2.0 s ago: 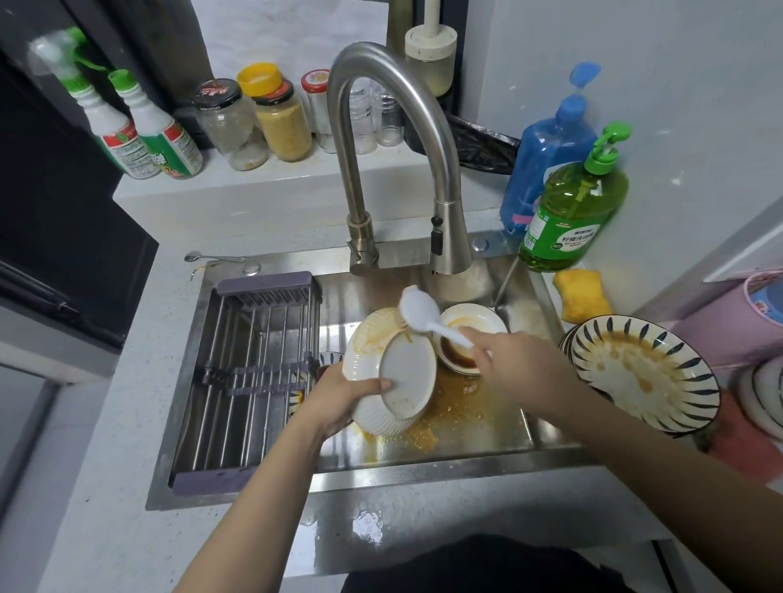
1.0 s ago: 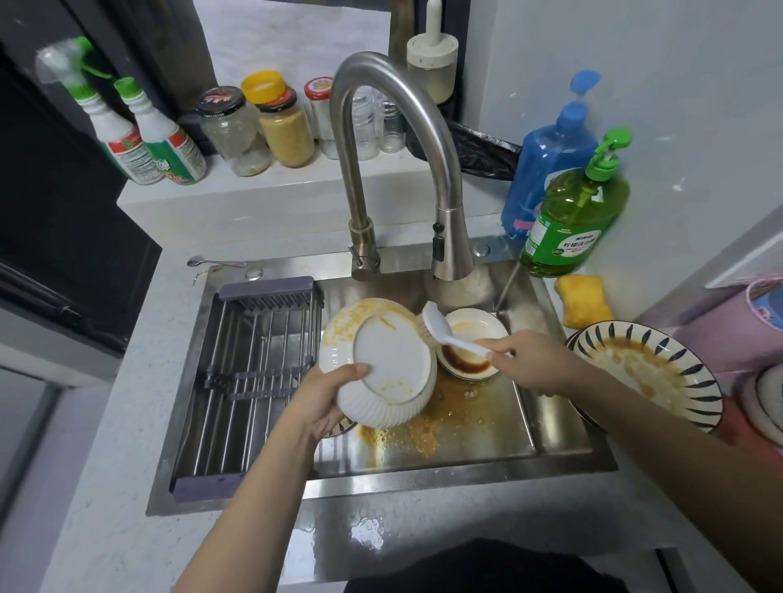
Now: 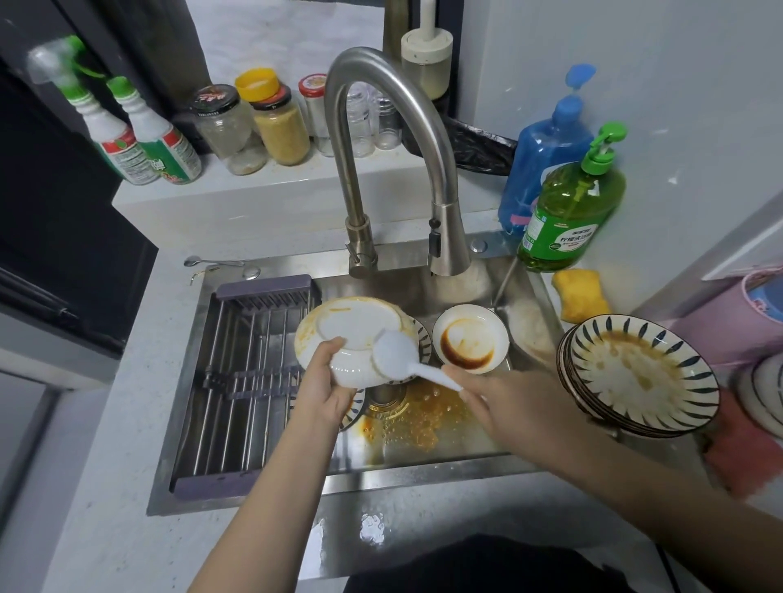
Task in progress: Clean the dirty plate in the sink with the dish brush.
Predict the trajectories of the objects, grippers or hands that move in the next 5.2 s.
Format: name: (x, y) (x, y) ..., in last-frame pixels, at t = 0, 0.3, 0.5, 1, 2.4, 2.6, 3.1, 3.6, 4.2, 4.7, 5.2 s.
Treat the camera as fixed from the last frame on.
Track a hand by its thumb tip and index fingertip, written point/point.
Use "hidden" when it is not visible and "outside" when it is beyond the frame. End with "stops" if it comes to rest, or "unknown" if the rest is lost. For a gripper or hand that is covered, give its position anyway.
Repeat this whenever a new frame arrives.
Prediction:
white dish brush: (426, 372) (420, 374) (443, 351) (437, 360) (387, 328) (388, 337) (413, 341) (433, 362) (417, 356) (489, 347) (615, 361)
white ribbed deep plate: (355, 341) (353, 344) (355, 344) (350, 345) (389, 365) (384, 363) (385, 359) (370, 352) (382, 353) (397, 360) (506, 349)
left hand: (351, 339)/(353, 329) (353, 340)/(353, 333) (350, 342)/(349, 334) (344, 342)/(348, 337) (395, 378)/(390, 349) (387, 380)/(385, 353) (381, 374)/(381, 342) (370, 371)/(366, 340) (375, 367)/(376, 341) (392, 382)/(395, 352) (479, 386)/(532, 368)
right hand: (458, 382)/(435, 350) (451, 384)/(430, 350) (470, 362)/(452, 333) (465, 373)/(446, 342) (422, 325)/(398, 312) (425, 328)/(402, 323) (441, 344)/(415, 332) (464, 360)/(437, 357) (452, 363)/(427, 356) (516, 365)/(506, 338) (632, 396)/(625, 373)

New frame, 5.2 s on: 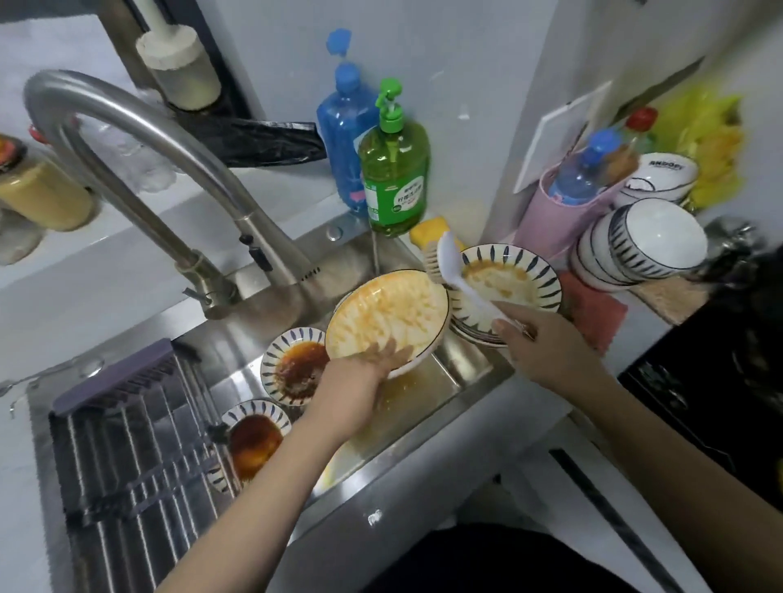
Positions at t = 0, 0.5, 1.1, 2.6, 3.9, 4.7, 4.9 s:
white dish brush: (472, 293) (542, 262) (526, 265) (397, 325) (359, 360) (340, 414) (292, 385)
white ribbed deep plate: (388, 323) (477, 285) (493, 282) (502, 280) stops
white ribbed deep plate: (242, 356) (242, 356) (242, 356) (366, 303) (283, 379) (263, 426) (263, 441)
left hand: (377, 370)/(414, 330) (446, 374)/(485, 332) (499, 332)/(524, 297) (375, 353)/(375, 360) (267, 368)/(265, 380) (193, 444)/(229, 429) (204, 434)/(241, 421)
right hand: (494, 318)/(485, 299) (570, 281)/(554, 271) (551, 282)/(535, 272) (408, 338)/(403, 329) (383, 365)/(366, 362) (373, 399)/(362, 412) (338, 382)/(321, 385)

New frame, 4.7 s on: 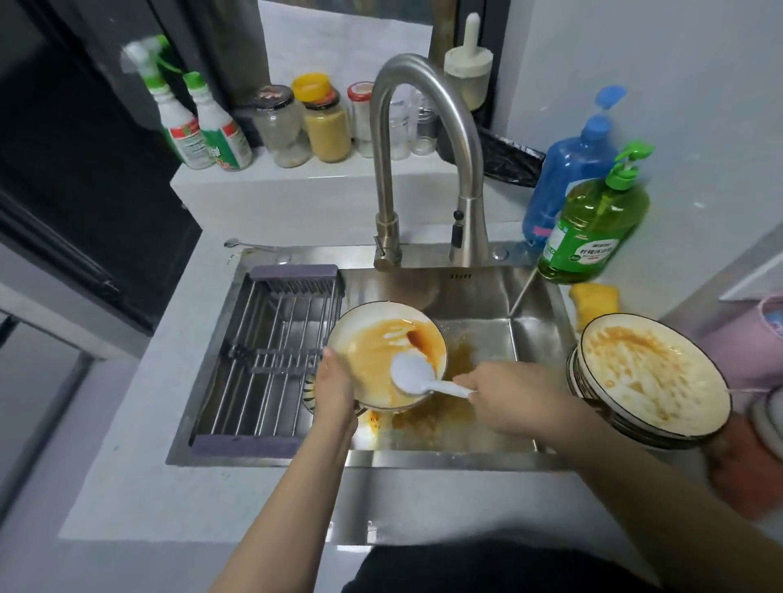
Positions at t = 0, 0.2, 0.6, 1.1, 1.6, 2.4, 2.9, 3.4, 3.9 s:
white dish brush: (443, 386) (417, 343) (416, 344) (390, 377) (423, 391) (396, 352) (410, 341) (428, 396) (434, 326)
white ribbed deep plate: (385, 356) (395, 363) (390, 364) (388, 361) (375, 356) (403, 367) (402, 368) (396, 360) (403, 361)
left hand: (325, 342)/(346, 350) (335, 340)/(360, 348) (336, 326)/(359, 335) (333, 325)/(362, 337) (328, 317)/(351, 326) (349, 321)/(375, 337) (347, 313)/(382, 340) (349, 326)/(373, 339) (350, 319)/(379, 339)
right hand: (478, 392)/(460, 398) (455, 362)/(437, 357) (447, 361)/(428, 350) (425, 378)/(405, 373) (454, 386)/(440, 390) (439, 363)/(410, 342) (452, 349)/(421, 330) (459, 386)/(430, 382) (471, 339)/(437, 306)

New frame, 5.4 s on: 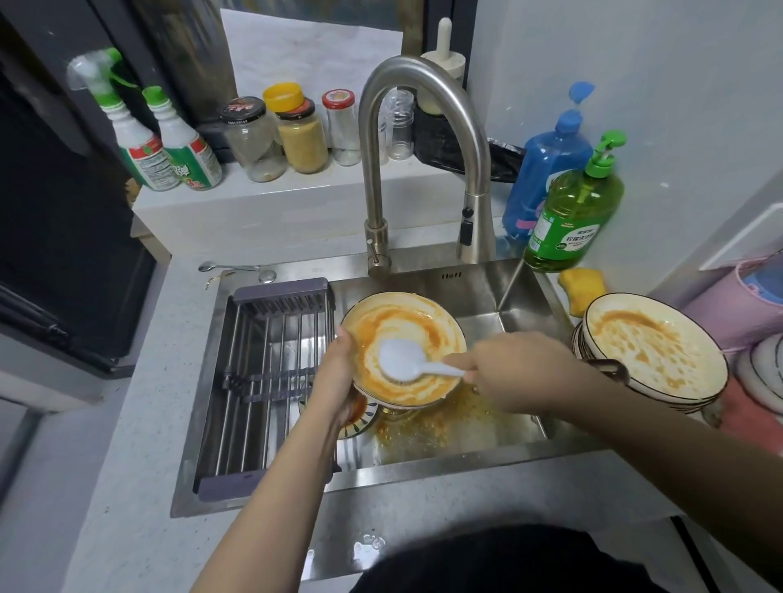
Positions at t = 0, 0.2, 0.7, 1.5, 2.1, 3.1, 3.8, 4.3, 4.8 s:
white dish brush: (434, 368) (446, 330) (458, 362) (460, 322) (468, 349) (426, 360) (438, 329) (428, 351) (450, 327)
white ribbed deep plate: (401, 350) (417, 357) (406, 360) (393, 349) (401, 376) (391, 382) (397, 378) (393, 385) (399, 374)
left hand: (343, 317)/(375, 330) (355, 321)/(384, 333) (348, 324)/(379, 336) (332, 328)/(369, 331) (340, 358)/(379, 368) (399, 391)/(389, 371) (413, 388)/(399, 368) (402, 386)/(395, 370) (396, 378)/(396, 356)
right hand: (470, 360)/(443, 358) (479, 338)/(450, 331) (493, 360)/(459, 362) (483, 342)/(471, 315) (450, 354)/(447, 363) (454, 366)/(435, 343) (464, 335)/(448, 325) (457, 353)/(444, 346) (470, 331)/(458, 330)

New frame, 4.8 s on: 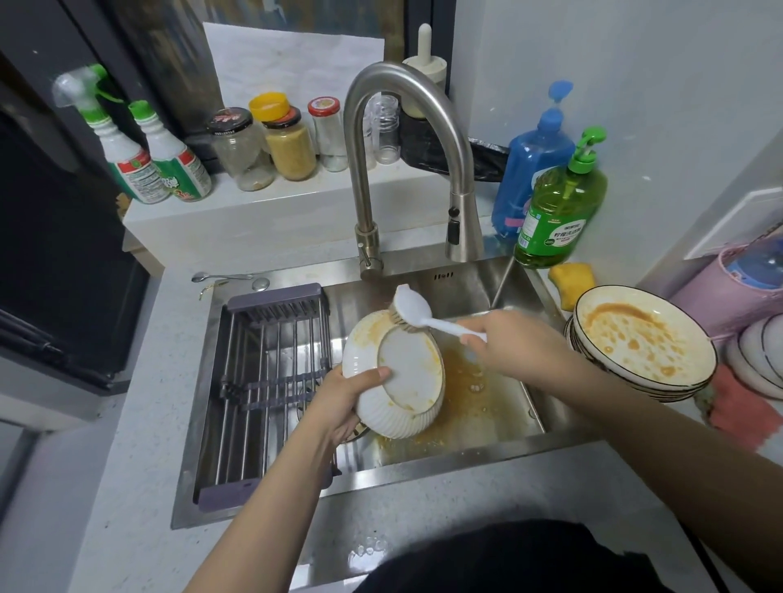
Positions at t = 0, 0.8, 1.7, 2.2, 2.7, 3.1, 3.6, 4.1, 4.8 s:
white dish brush: (442, 325) (424, 328) (413, 364) (430, 387) (437, 356) (450, 348) (410, 382) (448, 352) (459, 345)
white ribbed deep plate: (394, 374) (377, 375) (397, 378) (398, 387) (382, 357) (371, 356) (379, 345) (357, 346) (361, 355)
left hand: (390, 379)/(391, 357) (379, 391)/(377, 370) (364, 364)/(381, 353) (375, 357)/(390, 366) (372, 360)/(379, 349) (360, 352)/(367, 346) (371, 343)/(378, 350) (351, 344)/(352, 340) (355, 374)/(353, 356)
right hand: (462, 328)/(449, 328) (453, 332)/(434, 325) (440, 364)/(422, 352) (458, 378)/(433, 367) (465, 351)/(446, 350) (473, 347)/(461, 343) (440, 382)/(424, 361) (472, 363)/(457, 342) (480, 356)/(464, 345)

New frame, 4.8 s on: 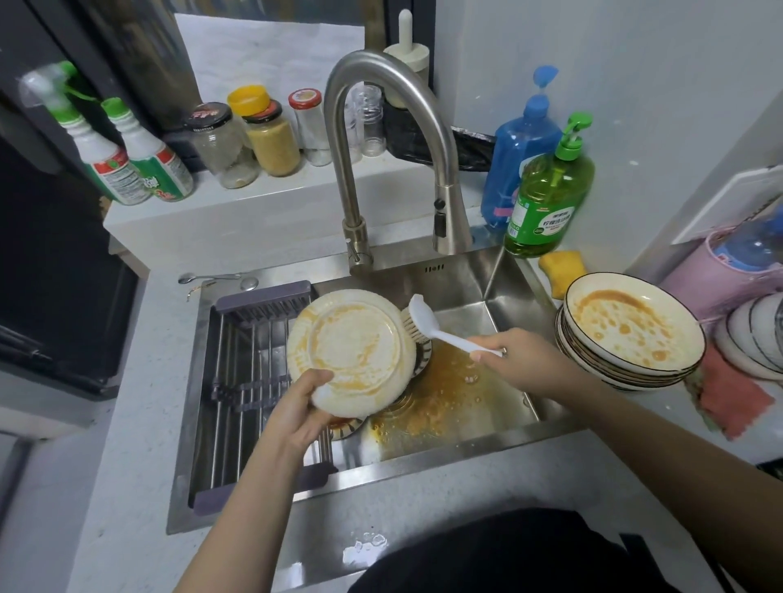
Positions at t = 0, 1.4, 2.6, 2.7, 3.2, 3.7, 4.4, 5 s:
white dish brush: (450, 339) (444, 311) (713, 320) (715, 319) (684, 324) (571, 311) (464, 345) (463, 343)
white ribbed deep plate: (351, 352) (384, 369) (609, 315) (621, 316) (628, 319) (635, 321) stops
blue-striped plate with sauce and scraps: (420, 356) (420, 356) (420, 356) (420, 356) (420, 356) (420, 356) (395, 343) (405, 348)
left hand: (346, 371)/(344, 354) (372, 388)/(374, 366) (590, 343)/(638, 330) (608, 343)/(651, 327) (648, 368)/(651, 336) (536, 322)/(529, 313) (408, 367)/(416, 380) (411, 376)/(407, 377)
right hand: (471, 349)/(456, 338) (469, 312)/(455, 316) (730, 351)/(721, 325) (735, 353)/(725, 331) (700, 351)/(690, 332) (586, 335)/(575, 318) (476, 356)/(470, 346) (474, 353)/(468, 345)

